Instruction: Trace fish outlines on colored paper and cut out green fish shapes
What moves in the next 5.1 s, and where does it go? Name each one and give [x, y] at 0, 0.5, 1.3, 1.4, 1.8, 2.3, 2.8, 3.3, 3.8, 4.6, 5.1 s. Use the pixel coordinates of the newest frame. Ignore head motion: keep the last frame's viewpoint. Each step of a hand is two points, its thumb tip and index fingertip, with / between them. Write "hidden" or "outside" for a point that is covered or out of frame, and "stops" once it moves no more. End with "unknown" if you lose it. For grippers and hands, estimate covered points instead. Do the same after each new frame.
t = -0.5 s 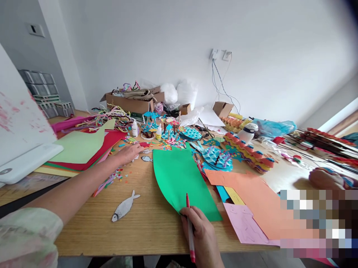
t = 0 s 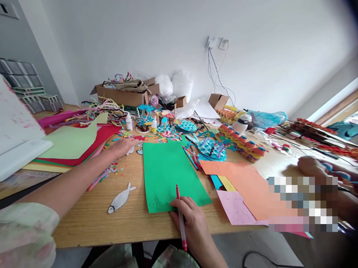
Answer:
red pen: [181, 217] [181, 217] [180, 216] [180, 216] [185, 217] [213, 211] [213, 201] [215, 198] [201, 199] [192, 204] [225, 219]
slim striped paper fish template: hidden hidden hidden hidden [144, 125] [160, 151] [184, 192] [192, 193] [181, 201] [181, 205] [183, 205]
left hand: [131, 145]/[139, 143] [132, 145]/[137, 144] [138, 143]/[140, 145] [139, 143]/[140, 145] [144, 128]/[145, 130] [193, 206]/[189, 208] [170, 191]/[177, 185] [150, 213]/[155, 217] [139, 207]/[143, 218] [164, 215]/[177, 213] [166, 214]/[178, 211]
right hand: [173, 209]/[170, 208] [172, 209]/[169, 208] [173, 208]/[170, 207] [173, 208]/[169, 207] [177, 209]/[174, 205] [198, 200]/[197, 196] [194, 194]/[198, 190] [202, 189]/[203, 187] [191, 197]/[191, 192] [189, 202]/[183, 197] [214, 202]/[211, 206]

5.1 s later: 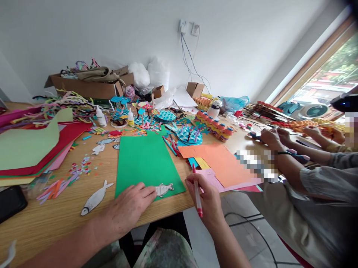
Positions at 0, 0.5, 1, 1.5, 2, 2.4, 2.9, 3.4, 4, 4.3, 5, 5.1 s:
red pen: [197, 192] [181, 199] [177, 198] [177, 193] [177, 192] [177, 193] [172, 199] stops
left hand: [147, 202]/[159, 196] [148, 201]/[158, 195] [149, 202]/[158, 195] [141, 199]/[156, 192] [144, 204]/[156, 197] [144, 204]/[155, 198] [138, 190]/[152, 189] [143, 171]/[149, 174] [150, 189]/[158, 200] [152, 192]/[160, 199] [151, 196]/[163, 197] [151, 196]/[164, 197]
right hand: [188, 181]/[186, 184] [171, 192]/[166, 189] [169, 193]/[164, 189] [169, 189]/[162, 188] [170, 188]/[162, 186] [169, 189]/[163, 188] [162, 195]/[158, 193] stops

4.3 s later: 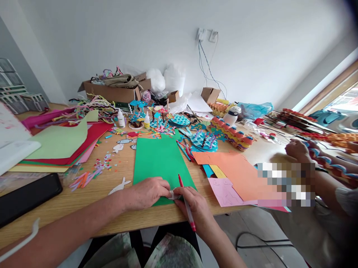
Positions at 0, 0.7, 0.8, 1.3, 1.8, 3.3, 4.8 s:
red pen: [187, 203] [187, 203] [187, 203] [187, 202] [223, 206] [197, 196] [196, 198]
slim striped paper fish template: [173, 195] [173, 195] [174, 195] [176, 196] [181, 195] [169, 183] [128, 140]
left hand: [166, 195]/[174, 202] [165, 199]/[177, 201] [165, 198]/[177, 201] [165, 198]/[177, 202] [164, 198]/[176, 201] [164, 182]/[167, 176] [122, 150]/[125, 149]
right hand: [177, 200]/[173, 196] [177, 199]/[173, 196] [177, 199]/[172, 196] [177, 199]/[172, 196] [202, 190]/[200, 190] [186, 196]/[185, 187] [186, 193]/[184, 187]

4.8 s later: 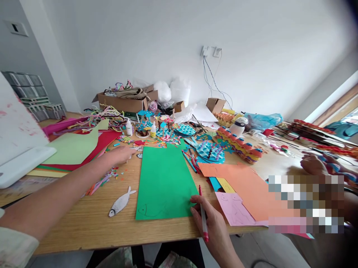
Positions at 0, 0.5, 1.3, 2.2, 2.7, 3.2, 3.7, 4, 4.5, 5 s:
red pen: [203, 214] [203, 213] [203, 214] [207, 199] [203, 205] [197, 204] [207, 207] [216, 216] [197, 211] [195, 209]
round white paper fish template: hidden hidden [120, 149] [182, 197] [182, 208] stops
left hand: [129, 158]/[132, 157] [131, 158]/[130, 154] [122, 151]/[122, 153] [178, 182]/[174, 188] [169, 197]/[173, 204] [169, 201]/[176, 209] [170, 208]/[179, 214] [167, 208]/[181, 213] [167, 209]/[182, 213] [171, 206]/[178, 214]
right hand: [193, 207]/[191, 201] [193, 207]/[191, 201] [192, 206]/[190, 201] [191, 193]/[193, 188] [192, 203]/[192, 197] [190, 203]/[189, 195] [198, 203]/[197, 194] [207, 211]/[206, 204] [191, 210]/[187, 202] [189, 206]/[184, 201]

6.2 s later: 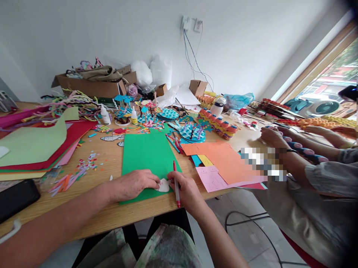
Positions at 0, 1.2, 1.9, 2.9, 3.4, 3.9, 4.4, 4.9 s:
red pen: [176, 184] [178, 185] [195, 187] [178, 187] [175, 189] stops
right hand: [171, 183]/[165, 180] [172, 184]/[167, 181] [182, 179]/[173, 182] [165, 190]/[163, 191] [162, 190]/[159, 191] [161, 190]/[160, 192] [165, 192]/[162, 193] [162, 190]/[159, 192]

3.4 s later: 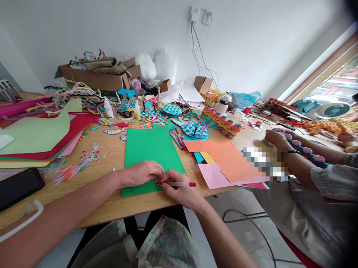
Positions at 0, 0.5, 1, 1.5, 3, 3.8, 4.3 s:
red pen: [177, 184] [177, 184] [179, 184] [177, 184] [184, 183] [187, 184] [187, 183]
right hand: [164, 185]/[161, 185] [163, 184]/[162, 186] [167, 186]/[164, 188] [164, 185]/[161, 186] [172, 187]/[170, 188] [175, 188]/[174, 188] [175, 188]/[173, 188]

